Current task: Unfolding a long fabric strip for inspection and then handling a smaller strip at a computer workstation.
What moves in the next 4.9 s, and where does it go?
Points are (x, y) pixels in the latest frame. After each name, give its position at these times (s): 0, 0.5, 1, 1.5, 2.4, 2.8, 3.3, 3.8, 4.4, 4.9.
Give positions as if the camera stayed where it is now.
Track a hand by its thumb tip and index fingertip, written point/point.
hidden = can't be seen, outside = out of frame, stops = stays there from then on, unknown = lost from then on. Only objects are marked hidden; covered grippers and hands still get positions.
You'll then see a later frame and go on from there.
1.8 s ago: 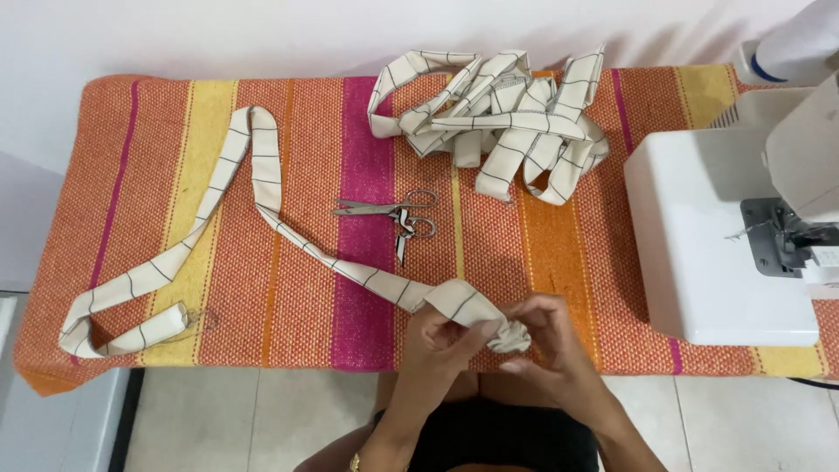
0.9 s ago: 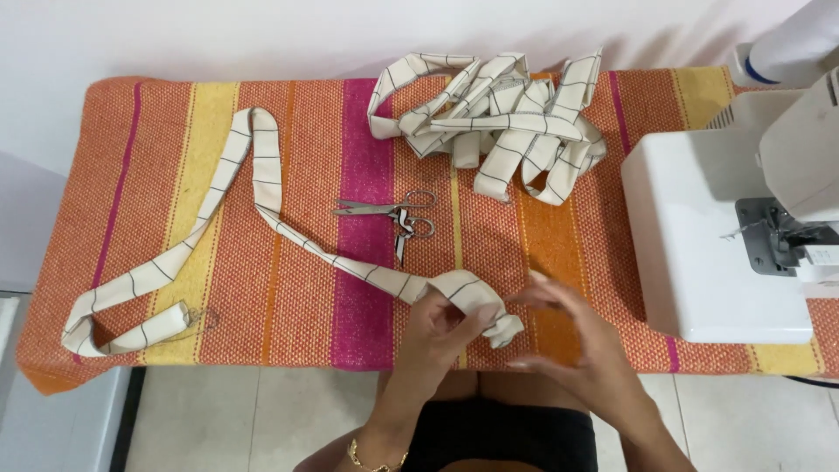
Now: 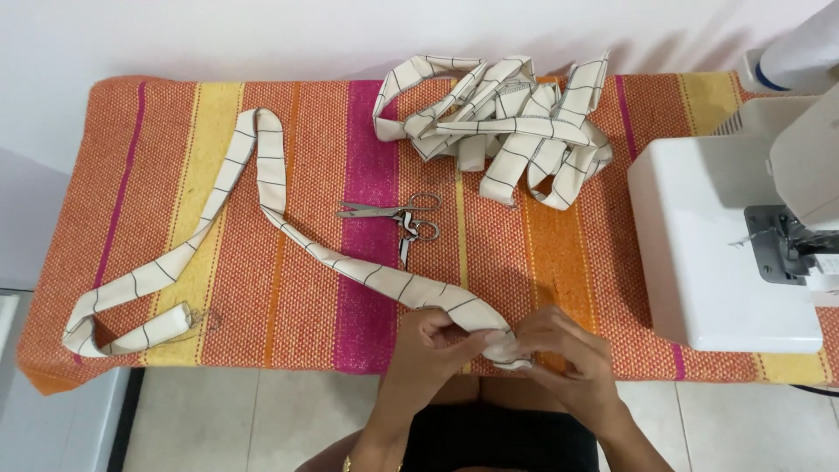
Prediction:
long cream checked fabric strip: (273, 210) (287, 186) (295, 176) (296, 170) (302, 189) (309, 199) (304, 192) (306, 189) (322, 183) (321, 185)
left hand: (499, 335)/(497, 329) (503, 363)/(521, 348) (508, 354)/(511, 339) (486, 334)/(493, 322) (445, 290)/(440, 297) (454, 300)/(459, 286) (492, 330)/(496, 331) (473, 327)/(476, 326) (484, 331)/(497, 363) (484, 352)/(483, 385)
right hand: (504, 370)/(510, 348) (502, 371)/(497, 344) (507, 372)/(502, 339) (498, 379)/(495, 355) (516, 359)/(508, 388) (555, 362)/(564, 297) (486, 358)/(479, 317) (496, 365)/(489, 344) (494, 360)/(486, 323) (491, 371)/(480, 338)

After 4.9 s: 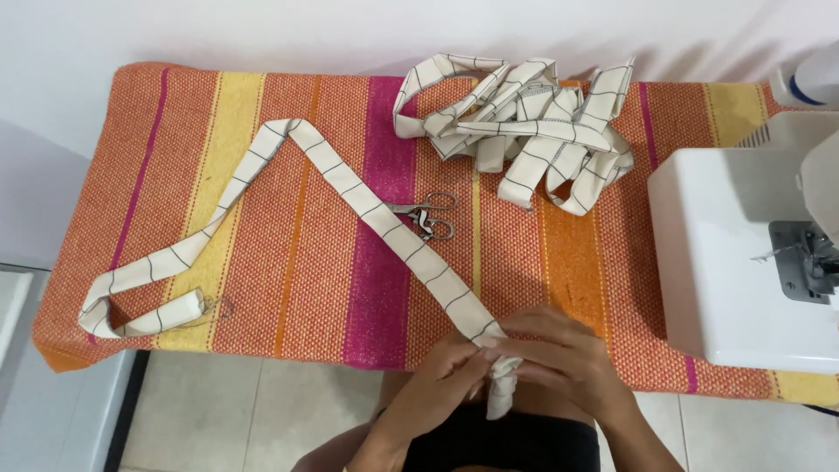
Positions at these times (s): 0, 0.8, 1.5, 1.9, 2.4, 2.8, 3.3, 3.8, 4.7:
long cream checked fabric strip: (341, 177) (342, 188) (347, 195) (350, 201) (356, 212) (365, 213) (369, 218) (368, 222) (379, 231)
left hand: (496, 352)/(494, 385) (496, 352)/(499, 352) (495, 334)/(495, 336) (455, 299)/(454, 291) (391, 261)/(388, 245) (506, 330)/(510, 329) (504, 347)/(510, 333) (488, 333)/(491, 325) (482, 337)/(481, 344)
right hand: (502, 372)/(494, 339) (502, 375)/(500, 335) (505, 357)/(518, 318) (499, 351)/(511, 392) (564, 385)/(556, 412) (500, 373)/(500, 324) (498, 366)/(487, 326) (496, 378)/(495, 342) (488, 376)/(483, 357)

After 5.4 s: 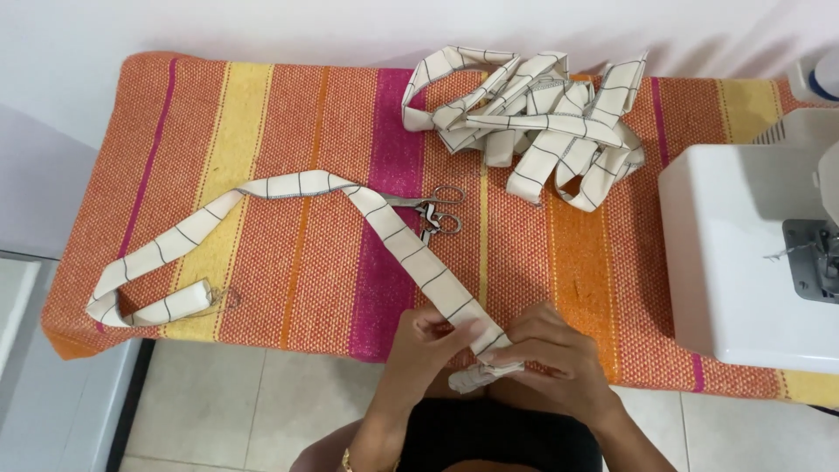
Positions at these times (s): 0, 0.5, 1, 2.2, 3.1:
long cream checked fabric strip: (393, 232) (391, 242) (394, 245) (390, 251) (417, 253)
left hand: (483, 327)/(485, 326) (495, 335)/(497, 331) (506, 355)/(505, 344) (450, 294)/(451, 284) (514, 327)/(518, 322)
right hand: (493, 375)/(489, 351) (493, 360)/(504, 332) (496, 367)/(513, 325) (496, 352)/(496, 387) (508, 357)/(512, 319)

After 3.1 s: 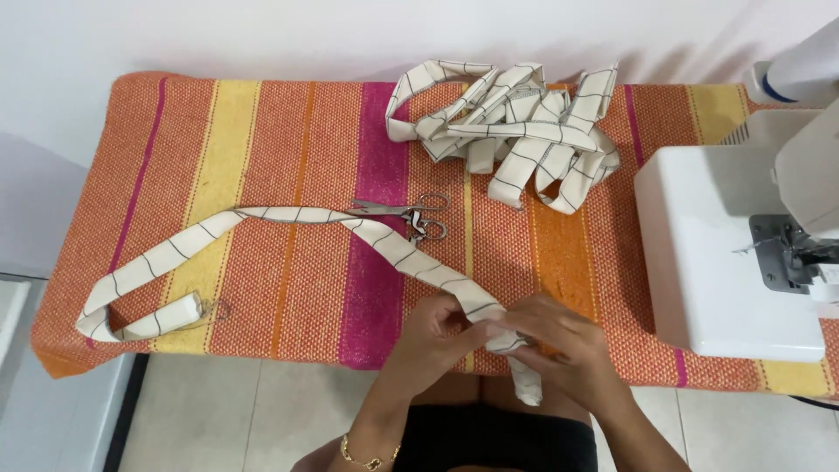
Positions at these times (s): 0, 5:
long cream checked fabric strip: (404, 257) (513, 285)
left hand: (499, 326)/(503, 322) (552, 407)/(550, 402)
right hand: (495, 356)/(497, 318) (637, 445)/(620, 418)

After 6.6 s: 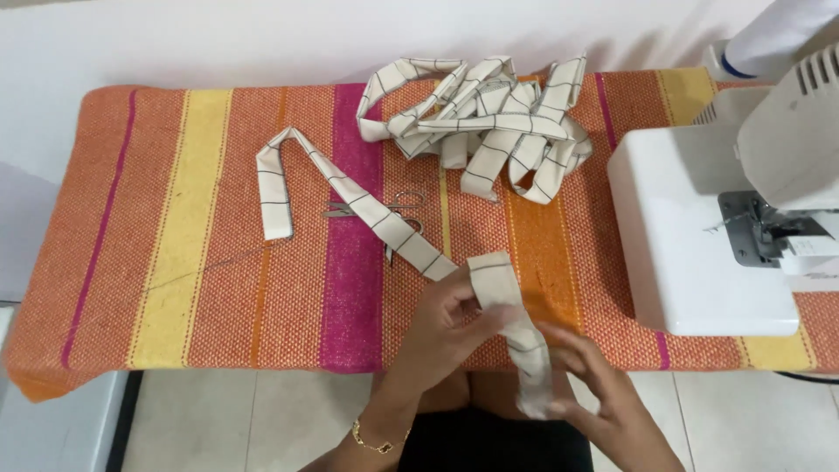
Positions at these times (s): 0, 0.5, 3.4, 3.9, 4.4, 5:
long cream checked fabric strip: (439, 267) (384, 253) hidden hidden outside hidden
left hand: (504, 302)/(508, 285) (332, 223)/(346, 217) unknown
right hand: (535, 407)/(537, 340) (496, 347)/(508, 325) unknown

